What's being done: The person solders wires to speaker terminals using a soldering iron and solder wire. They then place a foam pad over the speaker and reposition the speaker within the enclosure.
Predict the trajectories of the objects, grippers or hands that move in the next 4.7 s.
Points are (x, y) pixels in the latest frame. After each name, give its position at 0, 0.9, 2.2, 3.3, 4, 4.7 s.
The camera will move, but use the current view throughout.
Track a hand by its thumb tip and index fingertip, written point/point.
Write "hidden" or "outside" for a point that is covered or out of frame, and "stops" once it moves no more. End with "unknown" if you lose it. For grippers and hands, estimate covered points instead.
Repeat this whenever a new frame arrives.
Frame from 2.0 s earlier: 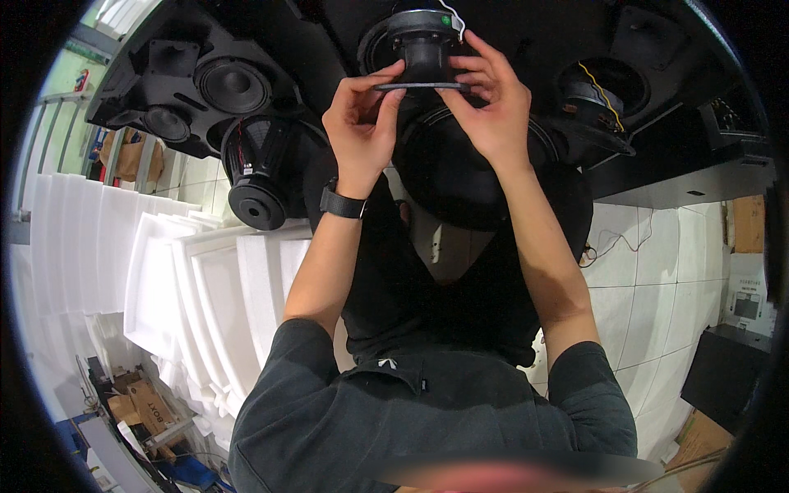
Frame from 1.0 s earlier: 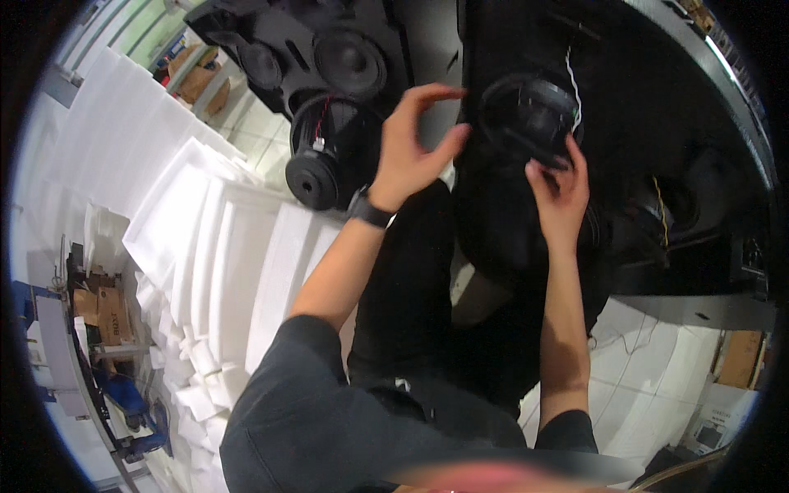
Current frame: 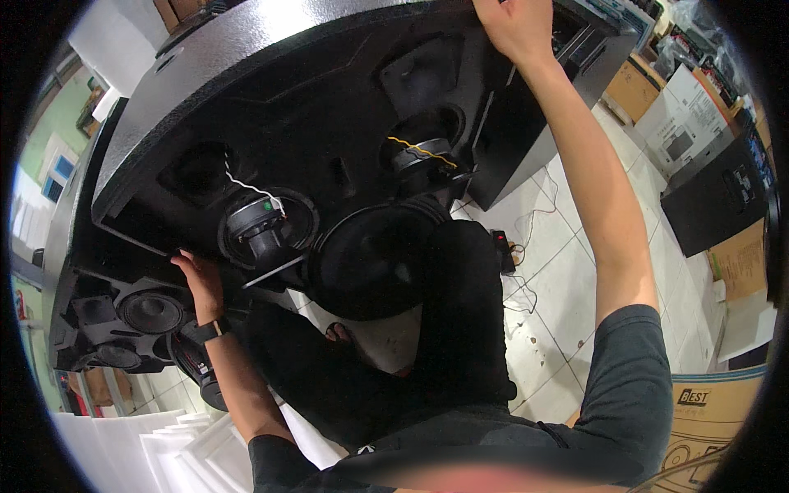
left hand: (169, 253)/(191, 225) (193, 244)/(213, 223) (281, 237)/(284, 238) (269, 237)/(273, 235) (270, 243)/(275, 235) (273, 230)/(272, 229)
right hand: outside outside outside (485, 39)/outside (513, 79)/(512, 41) (528, 90)/(524, 64)

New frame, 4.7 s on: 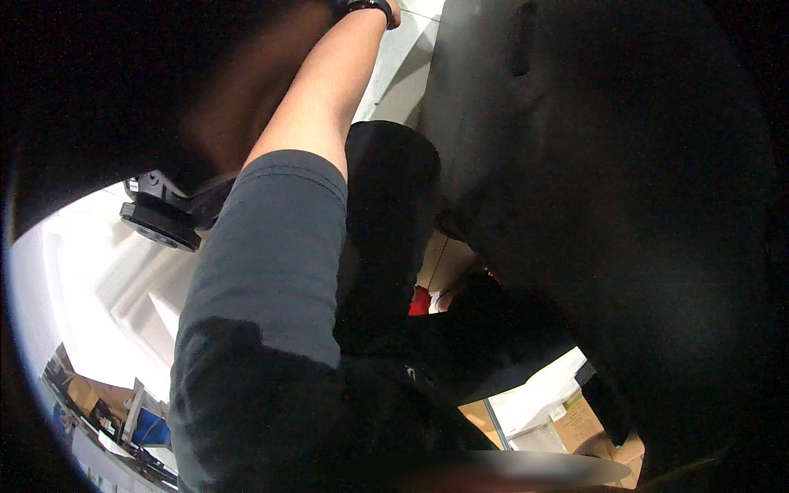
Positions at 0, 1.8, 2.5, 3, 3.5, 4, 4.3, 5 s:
thin piece of solder wire: hidden (481, 209) (505, 464) (524, 450) (546, 426) (564, 403) (553, 405) (549, 416)
left hand: (387, 22)/(385, 18) (444, 224)/(410, 221) (524, 467)/(511, 486) (540, 461)/(525, 466) (549, 433)/(548, 421) (561, 404)/(565, 398) (550, 408)/(553, 403) (543, 420)/(548, 417)

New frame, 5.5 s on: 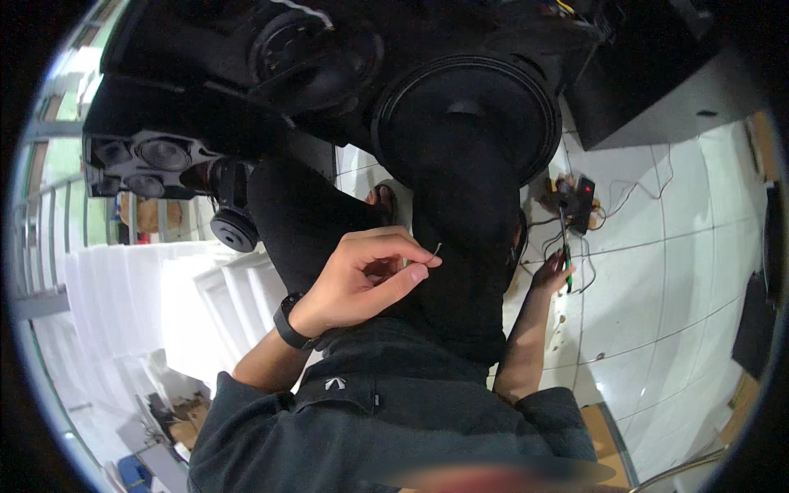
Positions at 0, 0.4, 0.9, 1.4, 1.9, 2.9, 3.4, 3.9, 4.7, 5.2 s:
thin piece of solder wire: (433, 255) (385, 196) (323, 122) (261, 51) (284, 40) (307, 38) (310, 35) (313, 34) stops
green-handled soldering iron: (565, 248) (662, 264) (649, 56) outside outside outside outside outside outside outside
left hand: (419, 270)/(429, 266) (224, 251)/(230, 221) (114, 111)/(125, 65) (247, 67)/(249, 55) (268, 52)/(269, 40) (277, 57)/(280, 41) (288, 51)/(287, 36) (291, 49)/(290, 32) (291, 54)/(291, 33) (289, 57)/(291, 37)
right hand: (576, 270)/(565, 255) (666, 291)/(657, 273) (745, 116)/(689, 80) outside outside outside outside outside outside outside

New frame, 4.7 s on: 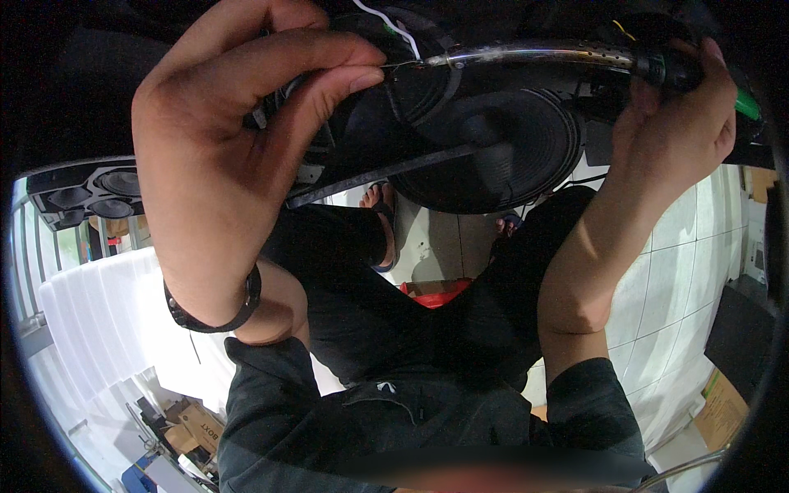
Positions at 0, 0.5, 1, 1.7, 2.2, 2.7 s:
left hand: (338, 88)/(342, 52) (332, 93)/(342, 59) (335, 94)/(352, 61) (337, 95)/(360, 56) (344, 92)/(363, 51) (349, 87)/(361, 50)

